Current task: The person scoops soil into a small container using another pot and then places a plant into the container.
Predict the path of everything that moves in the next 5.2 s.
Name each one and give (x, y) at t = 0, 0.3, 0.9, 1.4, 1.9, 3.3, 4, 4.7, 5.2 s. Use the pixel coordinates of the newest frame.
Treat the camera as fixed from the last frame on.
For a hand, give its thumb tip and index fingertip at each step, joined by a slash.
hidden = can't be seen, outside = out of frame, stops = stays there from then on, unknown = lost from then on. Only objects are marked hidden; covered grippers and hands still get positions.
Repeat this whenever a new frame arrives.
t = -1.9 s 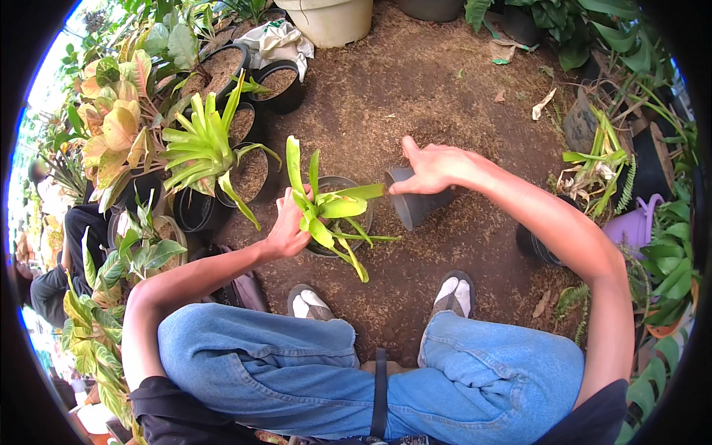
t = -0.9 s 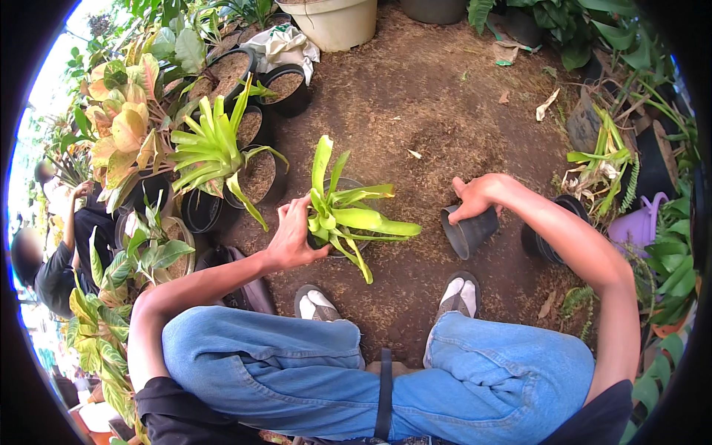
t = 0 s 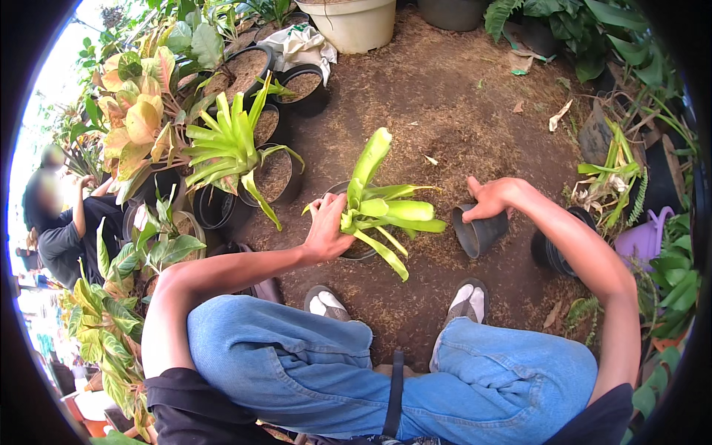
light green bromeliad plant: (363, 208) (349, 208) (354, 211) (365, 215) (358, 208) (321, 199) (322, 201) (322, 202) (333, 202)
small dark gray plastic pot: (481, 228) (484, 229) (485, 231) (486, 231) (488, 230) (498, 233) (475, 214) (423, 196) (439, 191)
left hand: (363, 229)/(356, 197) (357, 227)/(351, 206) (356, 235)/(351, 211) (367, 246)/(357, 189) (356, 221)/(355, 201) (330, 206)/(328, 203) (331, 207)/(329, 208) (331, 209)/(329, 210) (340, 215)/(334, 201)
right hand: (466, 219)/(473, 174) (470, 220)/(476, 176) (471, 221)/(478, 179) (473, 220)/(480, 178) (475, 221)/(484, 178) (491, 216)/(510, 204) (488, 205)/(489, 187) (410, 195)/(428, 148) (429, 190)/(447, 148)

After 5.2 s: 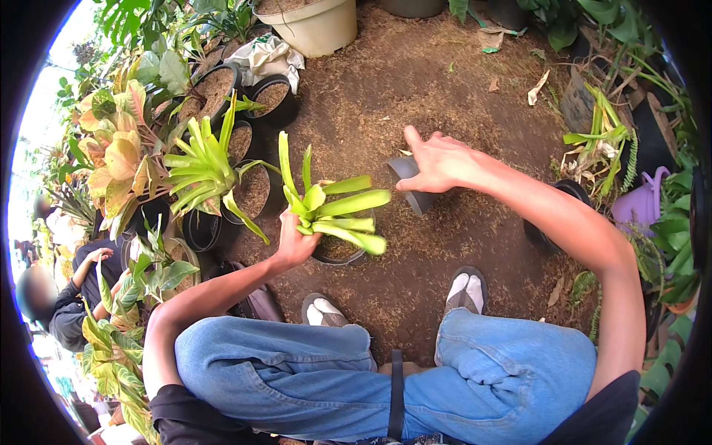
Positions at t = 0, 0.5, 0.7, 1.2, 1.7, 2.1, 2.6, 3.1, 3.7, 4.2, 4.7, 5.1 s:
light green bromeliad plant: (314, 209) (313, 203) (308, 196) (304, 197) (312, 197) (311, 197) (312, 196) (311, 198) (311, 197) (309, 197) (308, 197) (315, 194)
small dark gray plastic pot: (416, 185) (439, 190) (440, 191) (481, 189) (483, 223) (478, 218) (466, 198) (388, 204) (397, 203) (406, 196) (494, 226) (487, 214)
right hand: (405, 185)/(419, 139) (427, 189)/(438, 139) (429, 189)/(439, 139) (470, 185)/(477, 141) (471, 207)/(492, 197) (481, 204)/(492, 202) (480, 190)/(476, 169) (369, 204)/(391, 150) (375, 201)/(391, 144) (386, 195)/(400, 142) (482, 225)/(486, 181) (476, 196)/(492, 184)

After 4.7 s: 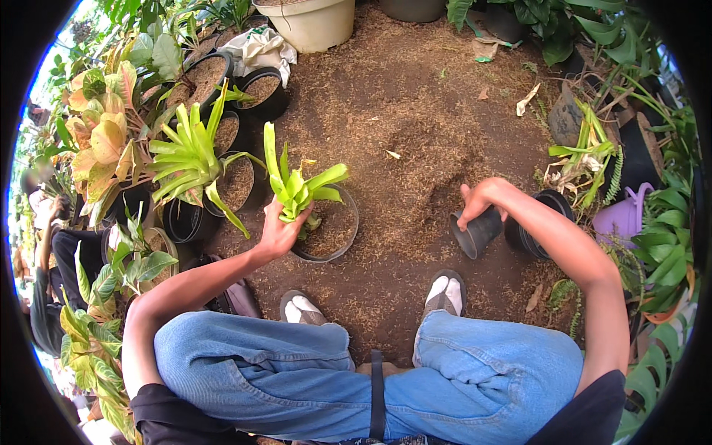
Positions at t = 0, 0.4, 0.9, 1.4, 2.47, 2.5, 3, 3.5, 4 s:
light green bromeliad plant: (293, 192) (299, 189) (298, 191) (298, 192) (303, 204) (304, 204) (310, 202) (302, 210) (287, 224)
small dark gray plastic pot: (476, 231) (469, 219) (461, 212) (383, 207) (441, 199) (445, 202) (484, 235) (481, 232) (477, 230)
wide round dark pot with soil: (323, 222) (323, 222) (323, 222) (323, 222) (323, 222) (323, 222) (326, 221) (315, 227) (310, 237)
left hand: (309, 208)/(303, 197) (311, 207)/(305, 197) (313, 207)/(308, 192) (312, 208)/(308, 192) (321, 242)/(294, 188) (319, 246)/(291, 184) (280, 221)/(282, 217) (279, 233)/(278, 238) (269, 238)/(268, 234)
right hand: (464, 229)/(470, 187) (459, 201)/(476, 191) (462, 203)/(471, 187) (358, 202)/(387, 144) (428, 197)/(447, 143) (432, 199)/(449, 145) (477, 240)/(479, 190) (476, 236)/(478, 188) (475, 236)/(473, 187)

